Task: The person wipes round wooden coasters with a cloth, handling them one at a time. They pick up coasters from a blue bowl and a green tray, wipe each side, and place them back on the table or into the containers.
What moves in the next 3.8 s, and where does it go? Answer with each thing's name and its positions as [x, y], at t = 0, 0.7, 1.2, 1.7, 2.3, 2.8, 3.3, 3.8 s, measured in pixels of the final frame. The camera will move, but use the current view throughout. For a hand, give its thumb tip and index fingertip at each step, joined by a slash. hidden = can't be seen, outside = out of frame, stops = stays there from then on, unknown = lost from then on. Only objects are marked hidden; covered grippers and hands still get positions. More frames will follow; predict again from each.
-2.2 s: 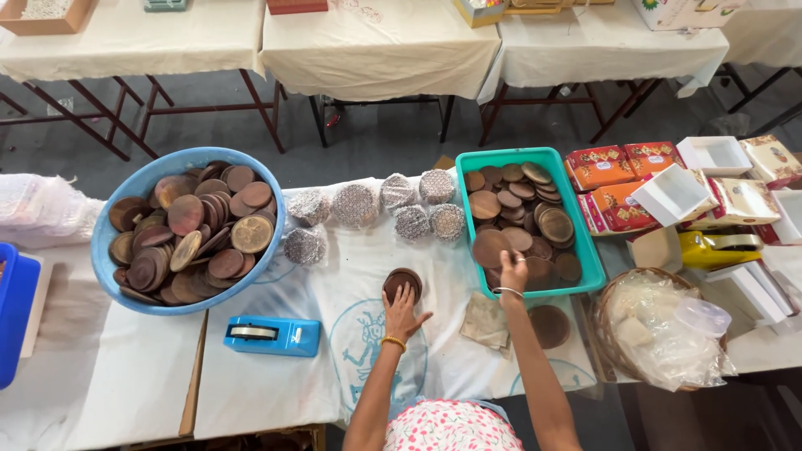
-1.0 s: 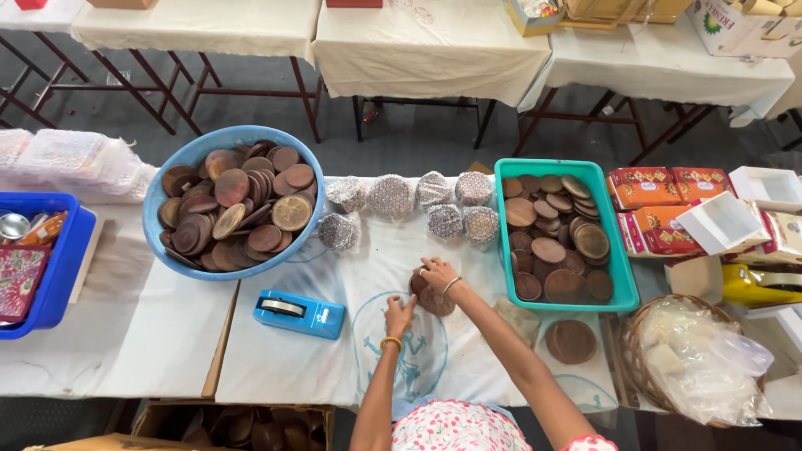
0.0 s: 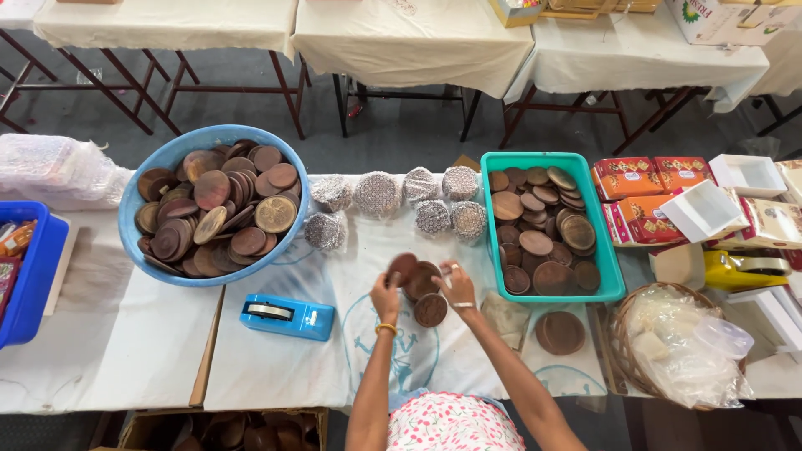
reddish-brown wooden coaster: [401, 269] [372, 284] [376, 281] [419, 276] [418, 283] stops
left hand: [402, 274]/[396, 274] [362, 288]/[367, 291] [364, 284]/[369, 287] [385, 275]/[383, 268] [393, 286]/[389, 276] [406, 295]/[393, 275] [414, 306]/[397, 274] [415, 306]/[398, 273]
right hand: [431, 277]/[442, 265] [435, 281]/[443, 278] [430, 281]/[419, 257] [427, 280]/[429, 278] [429, 302]/[425, 282] [425, 294]/[420, 269] [429, 298]/[404, 269] [429, 298]/[405, 269]

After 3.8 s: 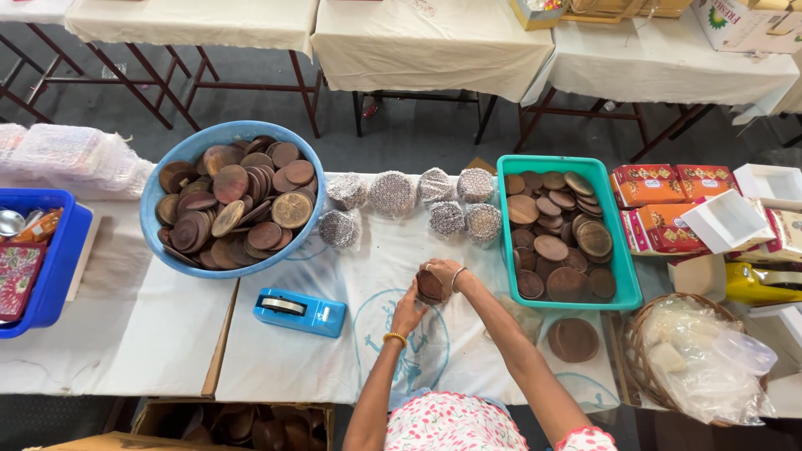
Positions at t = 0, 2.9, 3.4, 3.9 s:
stack of dark wooden coasters: [431, 284] [418, 271] stops
reddish-brown wooden coaster: [431, 284] [468, 263] stops
left hand: [429, 307]/[413, 274] [272, 172]/[245, 148] [236, 179]/[224, 177] [224, 169]/[215, 167]

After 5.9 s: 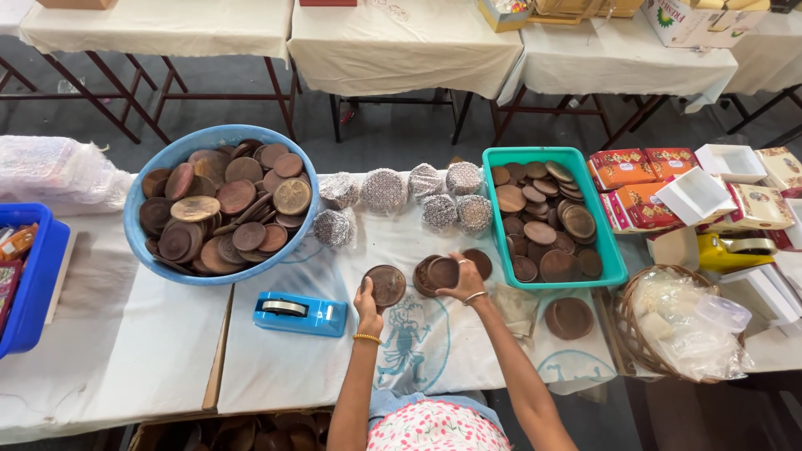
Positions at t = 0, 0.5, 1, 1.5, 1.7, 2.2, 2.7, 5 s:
bunch of small wooden coasters: [442, 272] [431, 274] [428, 278] [427, 279] [430, 279] [431, 278] [403, 281] hidden
left hand: [367, 277]/[372, 276] [362, 277]/[365, 277] [362, 281]/[364, 280] [356, 282]/[359, 282] [355, 282]/[358, 281] [358, 280]/[362, 278] [370, 283]/[381, 282] [250, 203]/[228, 179]
right hand: [437, 291]/[454, 251] [434, 295]/[429, 258] [444, 299]/[415, 265] [442, 298]/[412, 266] [443, 297]/[419, 266] [447, 296]/[417, 259] [400, 304]/[396, 259] unknown

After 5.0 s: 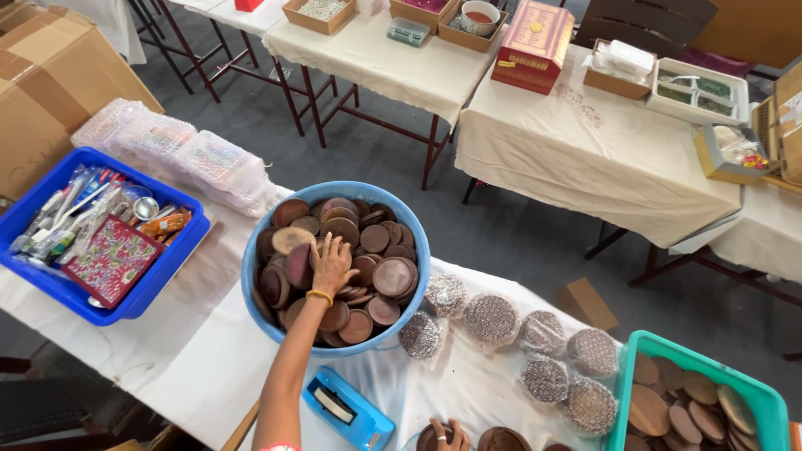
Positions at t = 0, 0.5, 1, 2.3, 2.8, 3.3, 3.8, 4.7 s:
bunch of small wooden coasters: hidden outside outside [364, 305] [397, 346] [401, 385] outside outside
large smooth brown wooden coaster: hidden hidden hidden [310, 282] [358, 330] [423, 406] outside outside
left hand: [357, 273]/[347, 243] [395, 285]/[386, 269] [320, 251]/[295, 245] [299, 293]/[294, 282] [346, 328]/[363, 334] [342, 314]/[304, 300] outside outside

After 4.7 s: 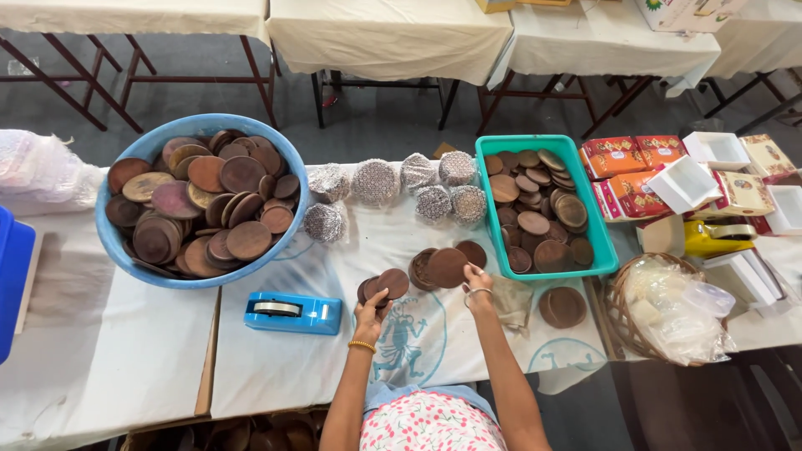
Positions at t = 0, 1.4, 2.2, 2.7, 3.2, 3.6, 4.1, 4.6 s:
bunch of small wooden coasters: [382, 288] [382, 286] [471, 295] [484, 296] [475, 297] stops
large smooth brown wooden coaster: [447, 267] [431, 268] [538, 246] stops
small brown wooden coaster: hidden hidden hidden hidden hidden [547, 183] [455, 267] [409, 269]
left hand: [386, 290]/[378, 287] [385, 290]/[376, 284] [452, 301]/[442, 299] [466, 315]/[446, 298] [464, 320]/[437, 298] [453, 338]/[430, 312] [459, 268]/[458, 269] [402, 270]/[392, 264]
right hand: [466, 265]/[466, 261] [442, 284]/[419, 251] [532, 249]/[548, 238] [559, 196]/[566, 184] [555, 186]/[556, 180] [559, 185]/[551, 182] [467, 265]/[468, 264] [499, 279]/[497, 277]

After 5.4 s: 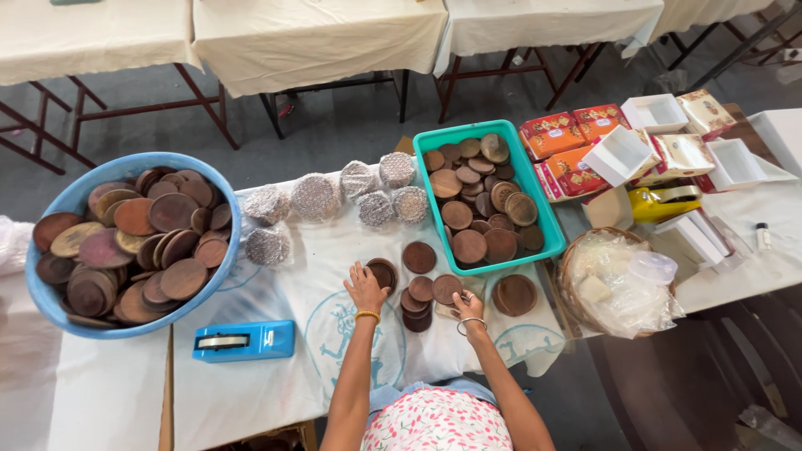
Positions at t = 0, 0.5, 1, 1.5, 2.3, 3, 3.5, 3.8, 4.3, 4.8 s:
reddish-brown wooden coaster: [419, 257] [419, 257] [419, 257] [419, 257] [419, 257] [419, 257] [419, 257] [419, 257] [416, 253] [378, 272]
small brown wooden coaster: [376, 276] [379, 275] [377, 280] [329, 321] [343, 310] [346, 313] [354, 309] [371, 314] [371, 319] [369, 323]
small light-brown wooden coaster: [447, 289] [478, 254] [469, 240] [469, 240] [469, 240] [469, 240] hidden hidden hidden hidden
small dark wooden coaster: hidden hidden hidden [508, 208] [401, 256] [382, 273] [442, 234] [453, 231] stops
left hand: [389, 288]/[367, 266] [387, 287]/[364, 268] [373, 283]/[368, 278] [331, 317]/[330, 320] [336, 306]/[346, 304] [341, 309]/[350, 308] [362, 312]/[349, 298] [386, 306]/[367, 289] [365, 314]/[364, 305] [361, 316]/[359, 309]
right hand: [454, 292]/[454, 290] [478, 266]/[482, 263] [508, 228]/[518, 225] [490, 209]/[498, 205] [398, 266]/[400, 254] [402, 288]/[377, 258] [430, 249]/[456, 228] [406, 296]/[416, 261] [414, 273]/[417, 238] [388, 288]/[372, 248]

